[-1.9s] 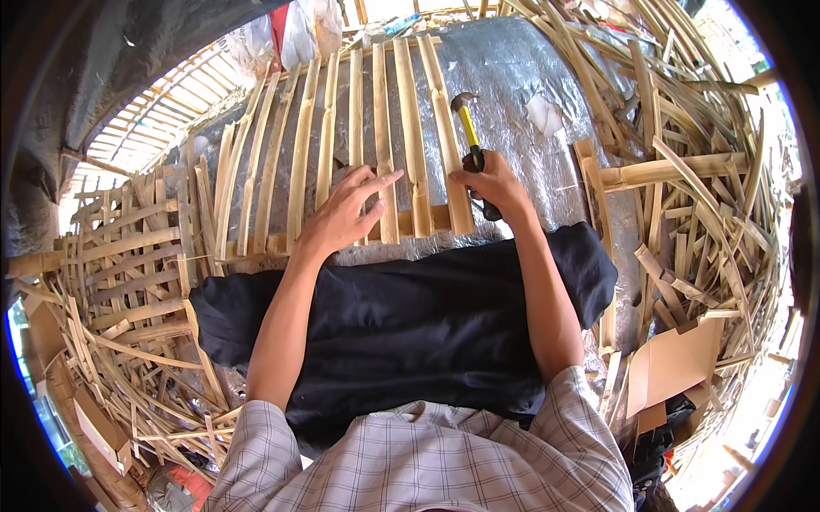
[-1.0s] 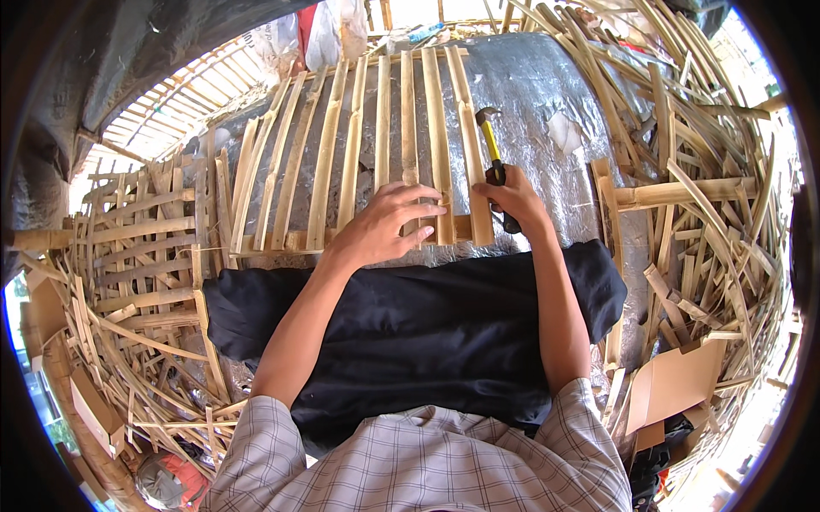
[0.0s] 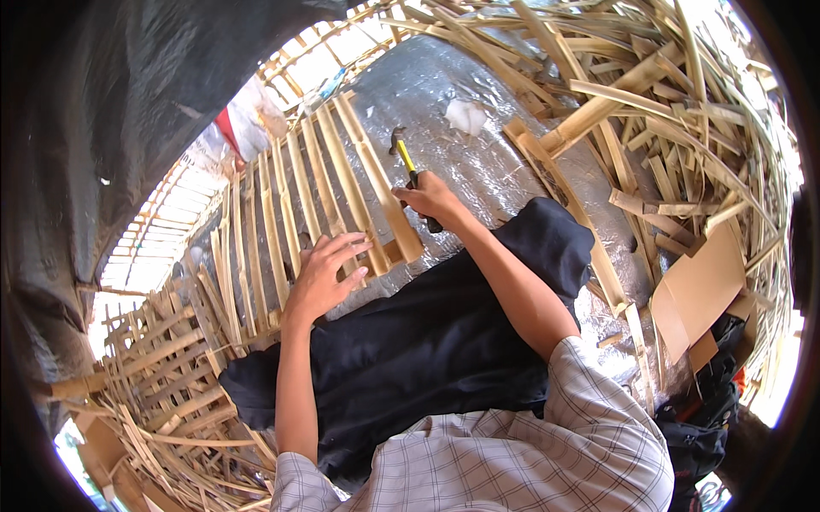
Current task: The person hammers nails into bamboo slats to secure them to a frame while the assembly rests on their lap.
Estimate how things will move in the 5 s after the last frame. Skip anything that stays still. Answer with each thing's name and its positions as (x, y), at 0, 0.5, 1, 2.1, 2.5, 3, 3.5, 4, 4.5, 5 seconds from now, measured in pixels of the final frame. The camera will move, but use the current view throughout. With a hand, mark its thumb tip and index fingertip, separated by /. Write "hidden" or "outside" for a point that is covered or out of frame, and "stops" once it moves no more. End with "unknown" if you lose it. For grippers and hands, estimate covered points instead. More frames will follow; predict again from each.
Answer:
claw hammer with yellow and black handle: (411, 172) (411, 160) (433, 159) (449, 156) (444, 158) (450, 156) (432, 155) (434, 160) (441, 158) (445, 184)
left hand: (362, 269)/(368, 245) (502, 153)/(509, 148) (513, 151)/(522, 153) (533, 167)/(538, 164) (531, 169)/(542, 161) (549, 164)/(560, 154) (542, 139)/(536, 138) (329, 263)/(327, 252) (360, 270)/(356, 269) (365, 265)/(360, 263)
right hand: (394, 191)/(413, 203) (396, 173)/(393, 171) (415, 163)/(416, 172) (430, 164)/(434, 169) (426, 166)/(427, 171) (431, 161)/(433, 168) (420, 170)/(418, 176) (428, 169)/(431, 172) (437, 168)/(440, 168) (447, 203)/(445, 202)

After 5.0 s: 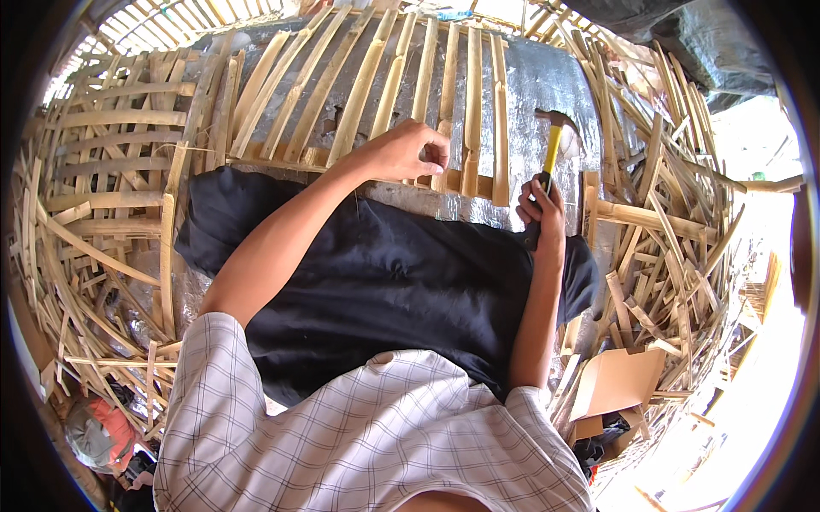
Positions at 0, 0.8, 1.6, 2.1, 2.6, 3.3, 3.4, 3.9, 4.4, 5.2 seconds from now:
claw hammer with yellow and black handle: (547, 169) (514, 191) (501, 211) (494, 211) (524, 158) (515, 159) (511, 155) (516, 155) (492, 141) (481, 137)
bamboo frame of parallel slats: (384, 102) (384, 102) (384, 102) (384, 102) (384, 102) (381, 95) (377, 93) (379, 93) (356, 81) (352, 95)
left hand: (440, 170)/(437, 165) (442, 174)/(446, 141) (442, 172)/(439, 142) (442, 173)/(437, 141) (443, 173)/(436, 141) (345, 92)/(340, 64) (334, 93)/(325, 60) (341, 95)/(348, 75) (311, 92)/(316, 73) (308, 106)/(308, 84)
right hand: (536, 182)/(534, 180) (503, 214)/(497, 216) (498, 248)/(502, 249) (493, 245)/(502, 249) (507, 165)/(517, 171) (498, 171)/(505, 180) (494, 168)/(502, 177) (499, 168)/(506, 174) (476, 158)/(484, 162) (467, 154)/(476, 155)

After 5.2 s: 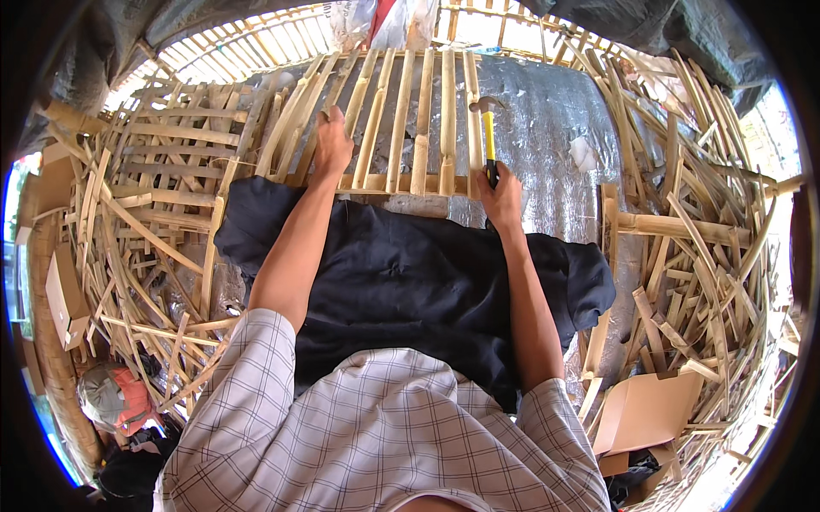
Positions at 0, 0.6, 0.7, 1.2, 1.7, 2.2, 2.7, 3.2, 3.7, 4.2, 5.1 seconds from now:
claw hammer with yellow and black handle: (491, 155) (481, 146) (482, 146) (483, 141) (473, 142) (507, 133) (507, 116) (512, 114) (507, 100) (507, 154) (482, 189)
left hand: (341, 134)/(339, 115) (381, 110)/(407, 91) (384, 106)/(413, 89) (380, 93)/(393, 82) (377, 137)/(386, 126) (409, 148)/(409, 145) (412, 184)/(425, 165) (414, 185)/(426, 158) (421, 187)/(425, 159) (422, 182)/(424, 152) (420, 181)/(414, 153)
right hand: (478, 171)/(488, 173) (468, 161)/(478, 162) (469, 160)/(479, 162) (473, 159)/(478, 154) (472, 163)/(476, 157) (489, 146)/(497, 150) (496, 124)/(495, 130) (502, 123)/(496, 131) (505, 120)/(490, 127) (498, 172)/(514, 185) (494, 203)/(512, 207)

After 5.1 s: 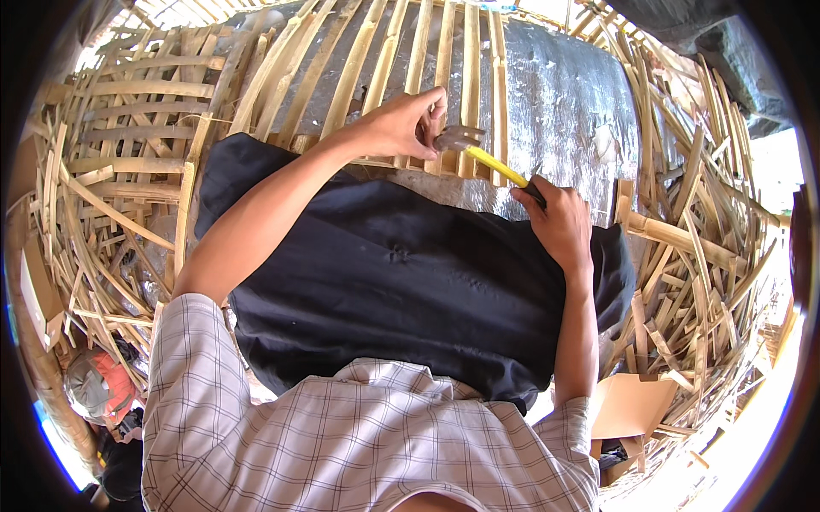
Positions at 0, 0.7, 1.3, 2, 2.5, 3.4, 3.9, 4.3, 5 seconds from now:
claw hammer with yellow and black handle: (505, 172) (521, 159) (514, 162) (507, 169) (504, 171) (508, 167) (511, 170) (521, 163) (522, 168)

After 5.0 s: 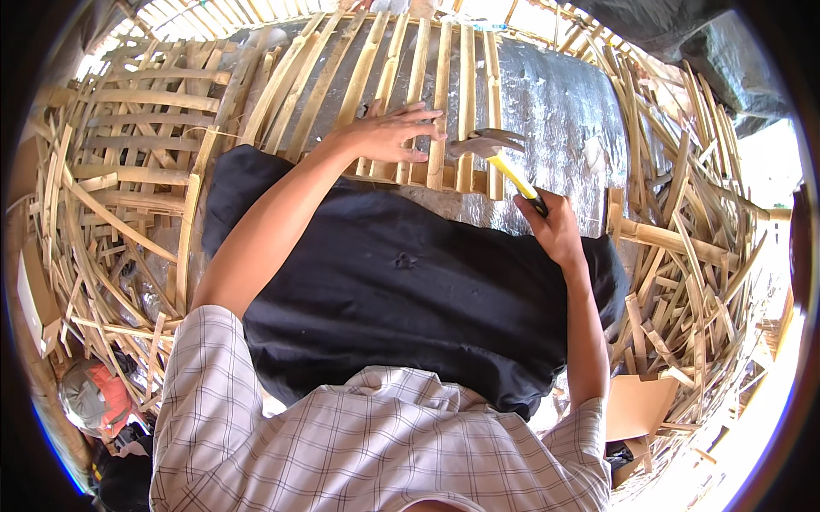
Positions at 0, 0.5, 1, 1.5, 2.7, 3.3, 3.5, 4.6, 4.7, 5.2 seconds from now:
claw hammer with yellow and black handle: (516, 180) (514, 180) (509, 196) (502, 208) (492, 213) (502, 209) (485, 217) (500, 211) stops
left hand: (426, 165)/(437, 138) (427, 164)/(436, 137) (439, 177)/(443, 168) (434, 175)/(436, 168) (436, 151)/(452, 130) (434, 157)/(443, 112) (436, 157)/(444, 114) (419, 141)/(420, 133) (407, 148)/(406, 142) (410, 154)/(407, 148)
right hand: (516, 202)/(526, 208) (515, 209)/(525, 222) (506, 223)/(511, 244) (499, 235)/(511, 244) (496, 241)/(511, 237) (493, 241)/(507, 237) (491, 245)/(505, 244) (494, 233)/(498, 255) stops

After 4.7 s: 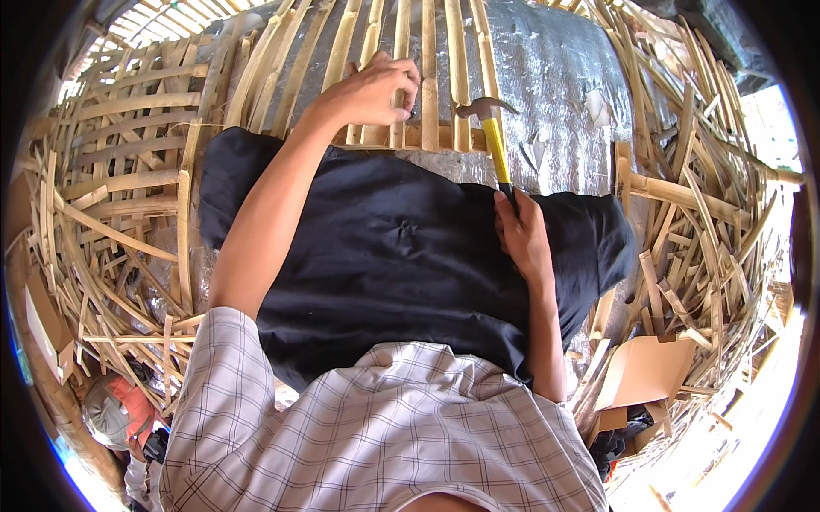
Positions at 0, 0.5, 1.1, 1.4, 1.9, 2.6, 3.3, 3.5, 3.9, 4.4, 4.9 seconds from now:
left hand: (401, 113)/(398, 107) (404, 119)/(400, 113) (420, 108)/(413, 105) (429, 125)/(425, 117) (429, 127)/(428, 116) (431, 133)/(439, 113) (432, 133)/(434, 106) (430, 131)/(432, 103) (433, 133)/(433, 107) (429, 133)/(432, 109) (427, 108)/(447, 85)

